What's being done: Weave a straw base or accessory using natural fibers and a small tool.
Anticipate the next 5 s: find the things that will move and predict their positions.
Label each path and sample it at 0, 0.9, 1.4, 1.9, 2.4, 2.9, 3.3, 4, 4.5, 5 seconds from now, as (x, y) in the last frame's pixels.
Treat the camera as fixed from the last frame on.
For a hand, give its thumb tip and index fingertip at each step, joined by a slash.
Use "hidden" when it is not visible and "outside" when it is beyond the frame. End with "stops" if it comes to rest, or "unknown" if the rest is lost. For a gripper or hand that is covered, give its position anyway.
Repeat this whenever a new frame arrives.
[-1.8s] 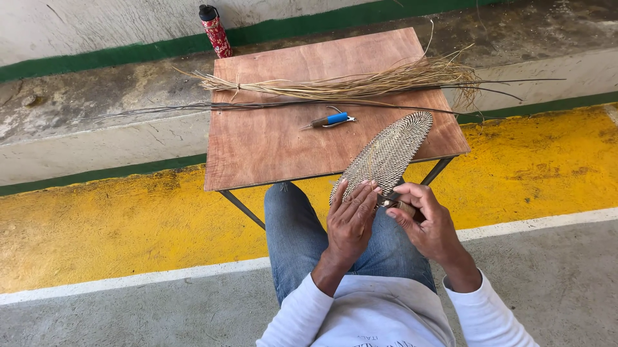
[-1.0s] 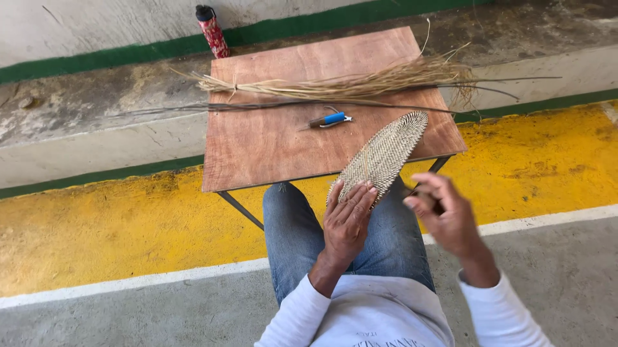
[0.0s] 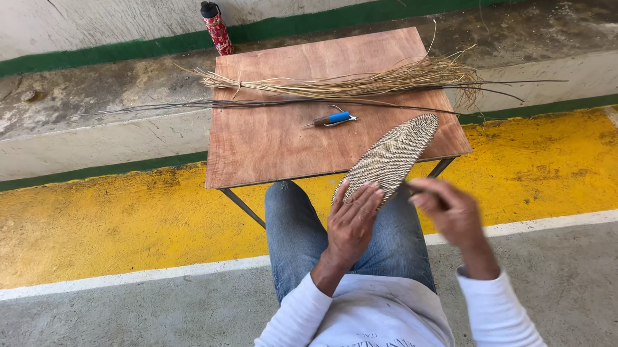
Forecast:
oval woven straw base: (388, 162) (390, 165) (305, 158) (296, 155) (329, 163) (351, 230) (359, 223) (351, 220) (350, 217) (343, 223)
knife with white-banded wooden handle: (427, 195) (410, 206) (401, 159) (370, 136) (383, 128) stops
left hand: (373, 208)/(379, 192) (378, 208)/(383, 192) (291, 212)/(285, 200) (286, 207)/(280, 193) (385, 239)/(385, 218) (360, 225)/(355, 214) (358, 222)/(355, 215) (388, 208)/(389, 202) (390, 209)/(390, 204) (385, 205)/(383, 203)
right hand: (417, 202)/(414, 186) (399, 215)/(403, 193) (393, 163)/(391, 148) (363, 142)/(364, 128) (375, 194)/(369, 187) (374, 224)/(366, 209) (396, 217)/(392, 209) (396, 216)/(393, 202) (402, 199)/(406, 196) (433, 168)/(433, 162)

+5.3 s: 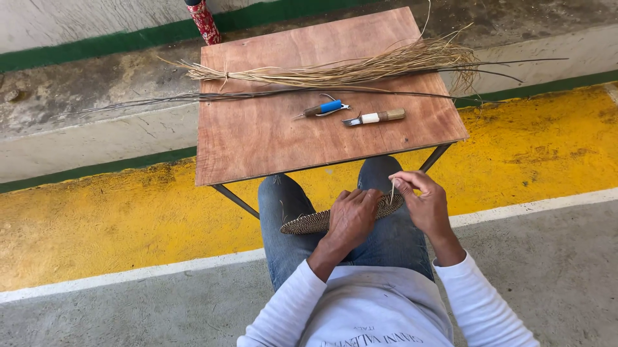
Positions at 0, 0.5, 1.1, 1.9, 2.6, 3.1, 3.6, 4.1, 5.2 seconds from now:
oval woven straw base: (338, 216) (339, 215) (339, 214) (340, 212) (343, 208) (342, 210) (348, 205) (344, 206) (343, 211)
right hand: (394, 182)/(392, 175) (393, 187)/(391, 181) (389, 192)/(384, 192) (392, 189)/(385, 194) (406, 183)/(410, 179) (392, 194)/(385, 186) (376, 239)/(372, 236) (400, 202)/(403, 199) (388, 185)/(384, 185)

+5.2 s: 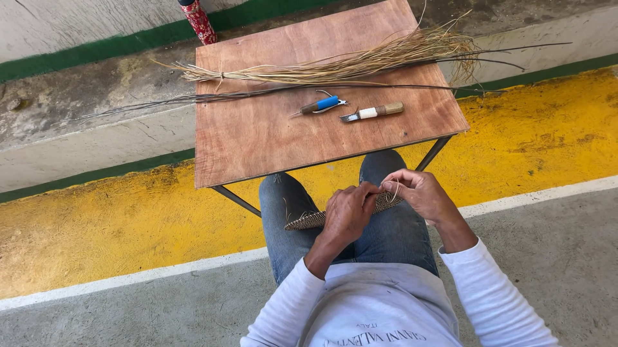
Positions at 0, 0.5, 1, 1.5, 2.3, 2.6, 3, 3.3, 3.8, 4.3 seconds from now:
oval woven straw base: (343, 212) (342, 212) (341, 207) (343, 207) (339, 208) (339, 207) (343, 239) (340, 243) stops
long dark fiber strand: (315, 86) (315, 86) (315, 86) (315, 86) (315, 86) (315, 86) (315, 86) (310, 91) (334, 95) (361, 102)
left hand: (375, 197)/(375, 192) (374, 194)/(375, 189) (371, 186)/(370, 183) (371, 186)/(369, 181) (370, 185)/(368, 181) (368, 183)/(367, 180) (360, 197)/(359, 194) (363, 203)/(363, 198) (366, 201)/(365, 201) (362, 203)/(359, 202)
right hand: (388, 184)/(383, 184) (385, 182)/(379, 184) (380, 192)/(380, 185) (384, 203)/(385, 189) (371, 233)/(369, 227) (370, 232)/(367, 223) (438, 100)/(436, 95) (437, 95)/(444, 90) (461, 99)/(466, 100) (498, 102)/(501, 104)

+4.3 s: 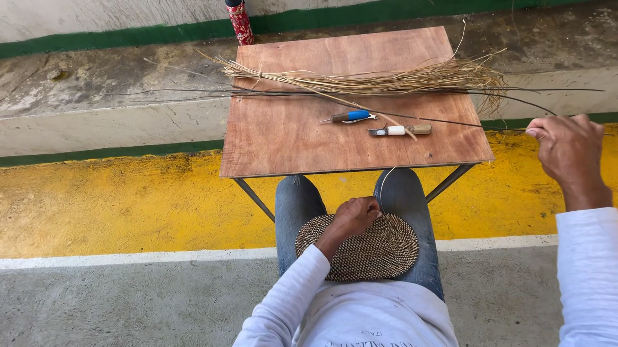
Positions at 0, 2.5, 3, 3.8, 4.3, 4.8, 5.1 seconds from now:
knife with white-banded wooden handle: (400, 130) (400, 130) (400, 131) (458, 205) (456, 193) (458, 197) (449, 199)
long dark fiber strand: (396, 115) (220, 72) (184, 175) (198, 183) (300, 225) (307, 251) (295, 252)
left hand: (379, 214)/(376, 213) (259, 111)/(267, 111) (301, 170)/(309, 163) (349, 190)/(355, 181) (373, 220)/(379, 213) (404, 219)/(400, 209) (397, 217)/(395, 205)

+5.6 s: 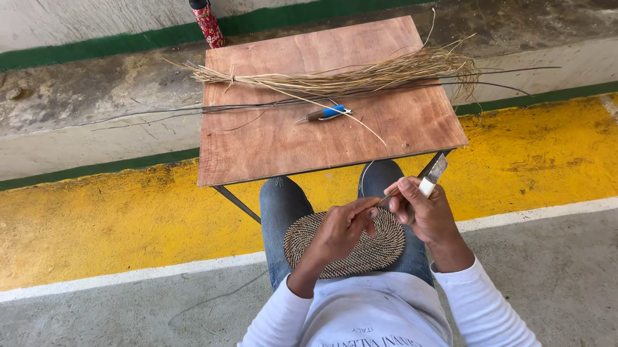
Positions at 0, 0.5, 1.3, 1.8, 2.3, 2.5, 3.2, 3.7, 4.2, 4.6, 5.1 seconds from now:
knife with white-banded wooden handle: (428, 185) (425, 179) (399, 195) (413, 185) (396, 197) (398, 195) (399, 200) (407, 197) stops
long dark fiber strand: (273, 267) (281, 283) (272, 258) (272, 256) (275, 254) (274, 254) (274, 253) (274, 249) (275, 249) (273, 253) (271, 253)
left hand: (372, 209)/(377, 199) (374, 203)/(379, 198) (372, 207)/(372, 205) (372, 211)/(374, 208) (368, 211)/(370, 208) (370, 214)/(369, 210) (369, 215)/(371, 210) (369, 218)/(370, 209) (368, 216)/(368, 209) (370, 217)/(370, 210) (362, 219)/(362, 210)
right hand: (405, 181)/(391, 192) (419, 179)/(399, 172) (386, 202)/(388, 190) (401, 193)/(403, 186) (385, 206)/(387, 195) (388, 205)/(390, 194) (387, 210)/(389, 197) (399, 208)/(399, 196) stops

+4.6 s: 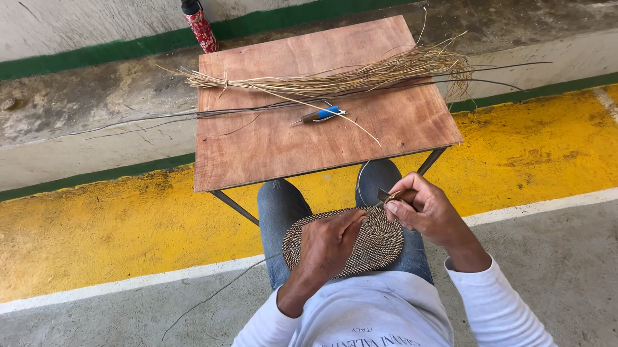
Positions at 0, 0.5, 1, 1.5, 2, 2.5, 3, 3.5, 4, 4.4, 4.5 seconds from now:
oval woven straw base: (344, 243) (344, 243) (344, 243) (344, 243) (344, 243) (345, 245) (349, 244) (352, 225) (350, 210) (348, 216) (348, 217)
knife with white-banded wooden handle: (402, 196) (400, 196) (483, 166) (406, 124) (379, 111) (386, 108) stops
long dark fiber strand: (268, 258) (266, 259) (235, 264) (255, 282) (254, 286) (249, 276) (241, 267) (240, 252) (229, 239) (246, 246) (241, 251)
left hand: (363, 220)/(363, 212) (355, 221)/(356, 213) (310, 211)/(312, 204) (325, 219)/(331, 205) (332, 219)/(336, 212) (329, 218)/(335, 212) (323, 224)/(334, 210) (356, 213)/(361, 201) (360, 213)/(366, 203) (357, 216)/(362, 206) (357, 216)/(361, 206)
right hand: (393, 205)/(393, 196) (393, 206)/(393, 197) (475, 151)/(474, 146) (394, 122)/(391, 123) (374, 109)/(373, 99) (374, 215)/(374, 206) (380, 218)/(377, 211) (388, 207)/(386, 198) (385, 212)/(385, 203) (383, 215)/(382, 207) (382, 215)/(381, 208)

